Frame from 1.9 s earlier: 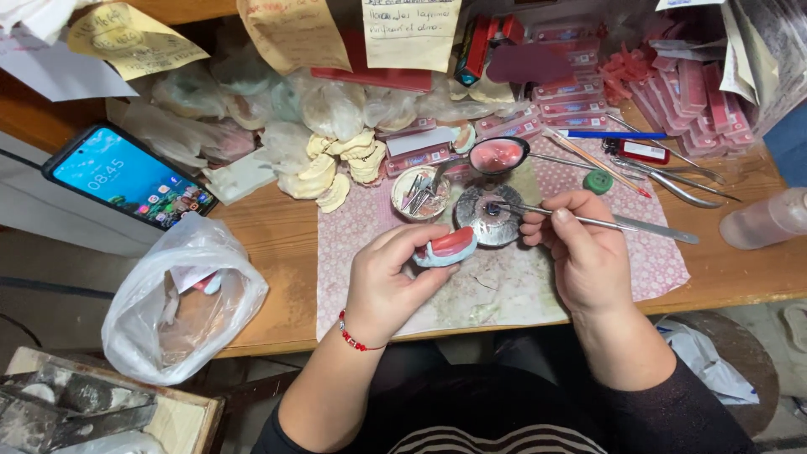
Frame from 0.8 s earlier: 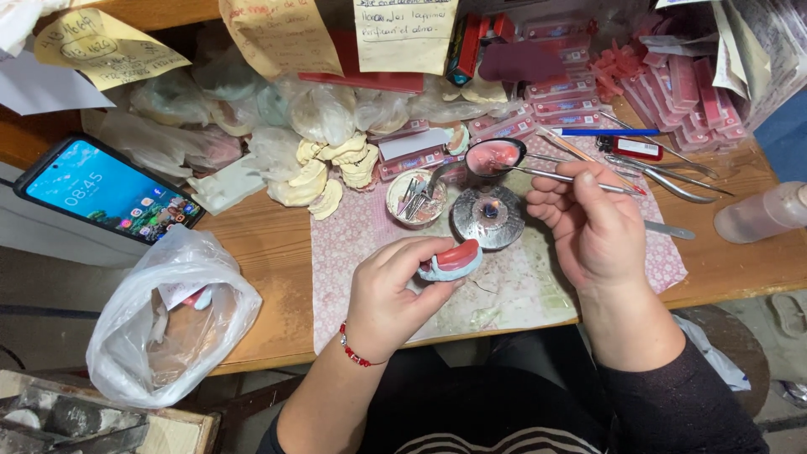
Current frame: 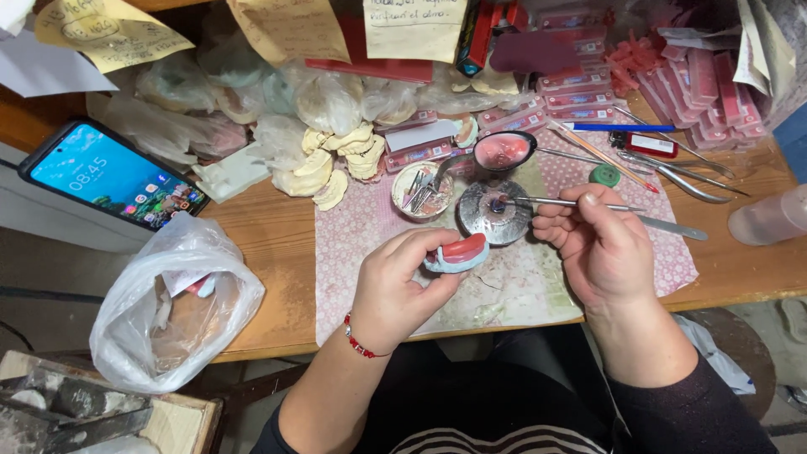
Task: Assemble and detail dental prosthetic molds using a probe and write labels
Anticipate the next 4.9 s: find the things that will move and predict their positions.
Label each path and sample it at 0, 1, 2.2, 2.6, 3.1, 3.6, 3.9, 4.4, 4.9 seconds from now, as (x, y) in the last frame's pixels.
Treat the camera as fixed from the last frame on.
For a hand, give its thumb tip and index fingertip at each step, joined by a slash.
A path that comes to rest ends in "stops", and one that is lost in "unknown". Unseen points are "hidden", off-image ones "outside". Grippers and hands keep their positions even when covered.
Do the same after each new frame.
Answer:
metal wax spatula probe: (570, 204) (540, 242) (534, 249) (559, 247) (584, 217) (567, 210) stops
left hand: (460, 264)/(457, 235) (463, 271)/(459, 238) (467, 279)/(459, 239) (466, 284)/(457, 244) (462, 280)/(453, 239) stops
right hand: (588, 201)/(566, 196) (552, 240)/(533, 237) (546, 250)/(525, 245) (576, 246)/(554, 239) (597, 218)/(573, 207) (582, 203)/(553, 197) (585, 204)/(555, 197) stops

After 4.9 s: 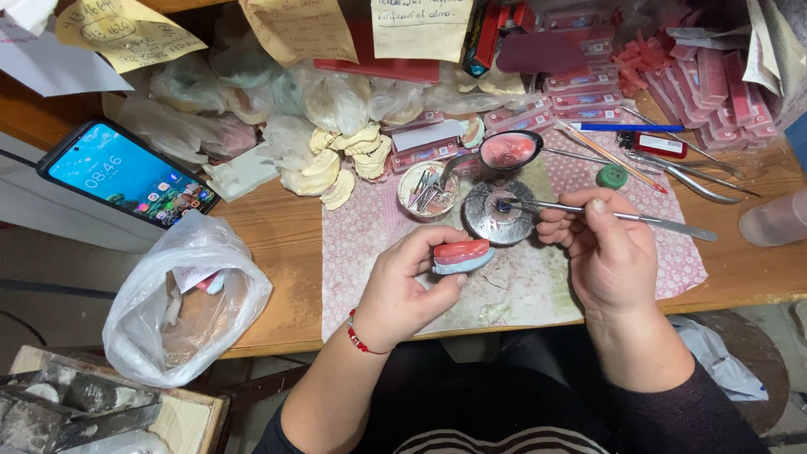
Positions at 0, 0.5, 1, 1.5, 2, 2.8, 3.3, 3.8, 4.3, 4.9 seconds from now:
metal wax spatula probe: (574, 211) (573, 210) (559, 259) (554, 256) (563, 256) (557, 252) (581, 204) (573, 208) (570, 210) (602, 189)
right hand: (595, 204)/(567, 198) (595, 203)/(568, 198) (576, 254)/(545, 251) (570, 260)/(540, 253) (579, 258)/(551, 253) (574, 251)/(544, 247) (600, 196)/(572, 194) (593, 198)/(560, 195) (593, 201)/(561, 196) (615, 180)/(589, 177)

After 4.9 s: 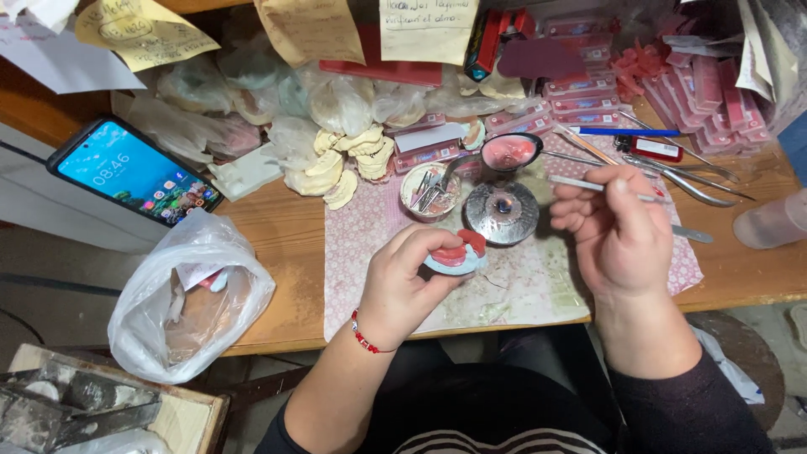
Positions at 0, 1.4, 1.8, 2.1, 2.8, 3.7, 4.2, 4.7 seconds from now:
metal wax spatula probe: (599, 189) (582, 190) (574, 200) (573, 201) (542, 259) (536, 266) (531, 279) (532, 269)
right hand: (612, 180)/(587, 178) (601, 176)/(573, 182) (600, 193)/(572, 193) (602, 195)/(572, 196) (558, 258)/(533, 253) (549, 266)/(525, 262) (535, 287)/(515, 275) (543, 273)/(517, 268)

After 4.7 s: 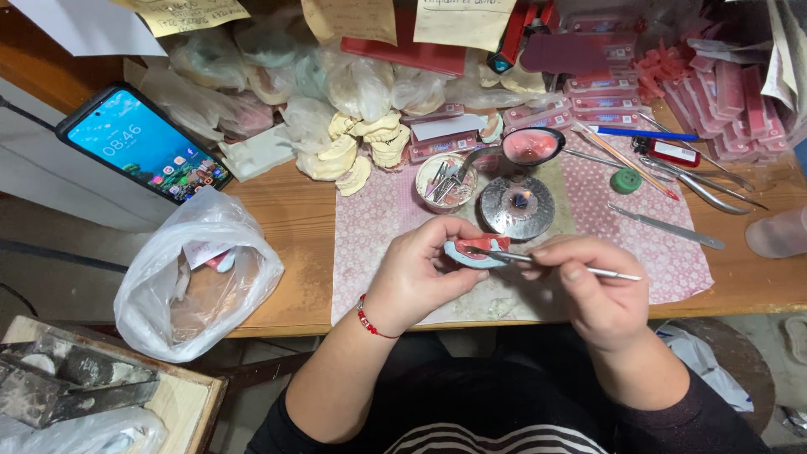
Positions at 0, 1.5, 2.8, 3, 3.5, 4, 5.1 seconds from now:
blue dental cast with red wax rim: (478, 251) (473, 247) (483, 254) (463, 243) (473, 202) (473, 208) (478, 210)
metal wax spatula probe: (552, 264) (624, 174) (547, 266) (594, 262) (628, 166) (615, 168) (609, 165)
left hand: (483, 276)/(477, 237) (475, 268)/(475, 234) (486, 295)/(470, 205) (474, 282)/(455, 197) (476, 242)/(470, 155) (469, 236)/(476, 168) (473, 232)/(483, 172)
right hand: (564, 268)/(536, 262) (626, 166)/(612, 166) (499, 282)/(520, 277) (561, 252)/(565, 228) (643, 156)/(619, 155) (627, 160)/(603, 159) (628, 158)/(602, 155)

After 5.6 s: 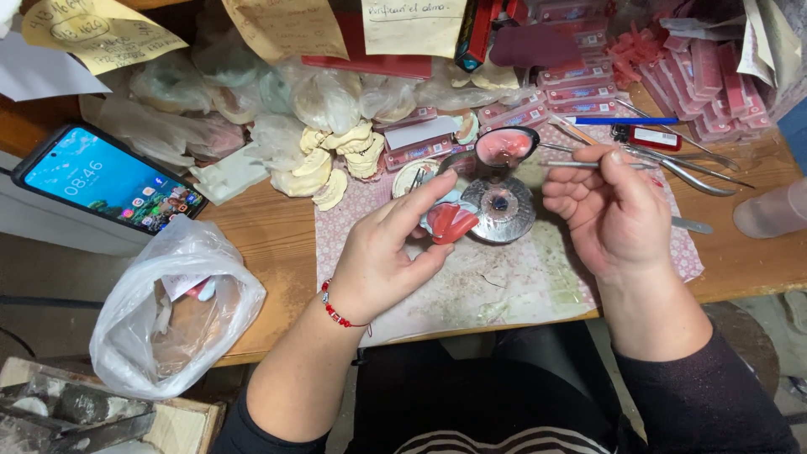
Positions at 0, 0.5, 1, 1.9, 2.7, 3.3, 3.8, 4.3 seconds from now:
blue dental cast with red wax rim: (449, 219) (457, 225) (466, 235) (458, 229) (450, 222) stops
metal wax spatula probe: (583, 164) (572, 199) (566, 244) (602, 195) (591, 162) (588, 163) (588, 163) (581, 163)
left hand: (442, 243)/(451, 182) (444, 239)/(465, 197) (452, 247)/(474, 209) (444, 245)/(464, 196) (446, 244)/(456, 188) stops
right hand: (607, 158)/(577, 157) (591, 190)/(560, 193) (561, 242)/(539, 237) (603, 190)/(581, 187) (601, 155)/(582, 151) (598, 159)/(580, 151) stops

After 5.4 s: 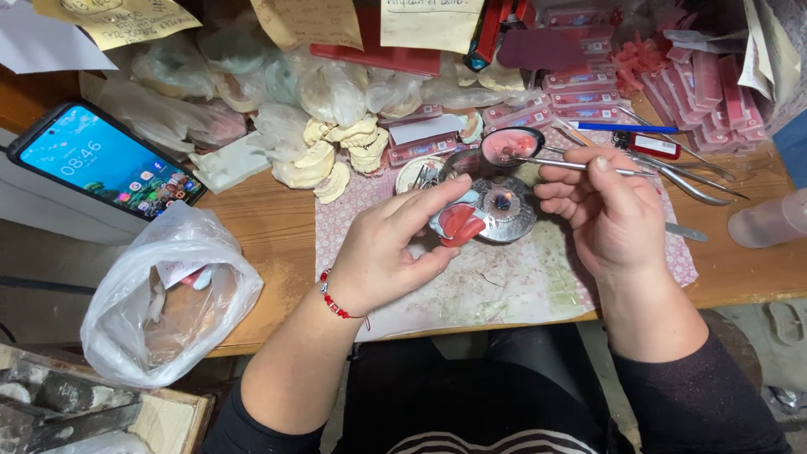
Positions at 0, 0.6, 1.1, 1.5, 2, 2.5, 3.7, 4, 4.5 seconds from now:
blue dental cast with red wax rim: (456, 221) (454, 213) (453, 213) (455, 214) (460, 217) (462, 218) (456, 217) (454, 214) (432, 212)
metal wax spatula probe: (583, 166) (572, 193) (573, 197) (581, 197) (547, 240) (539, 261) (535, 262) (601, 242) (593, 174)
left hand: (455, 241)/(465, 185) (444, 239)/(458, 182) (438, 236)/(455, 187) (444, 236)/(451, 191) (453, 240)/(450, 194) (453, 241)/(451, 194) (454, 238)/(461, 190) (447, 238)/(451, 189) (445, 249)/(410, 190)
right hand: (594, 159)/(571, 156) (596, 186)/(572, 185) (597, 193)/(573, 192) (605, 192)/(580, 191) (549, 244)/(528, 233) (537, 263)/(518, 246) (526, 276)/(513, 252) (584, 225)/(560, 214) (604, 169)/(585, 162)

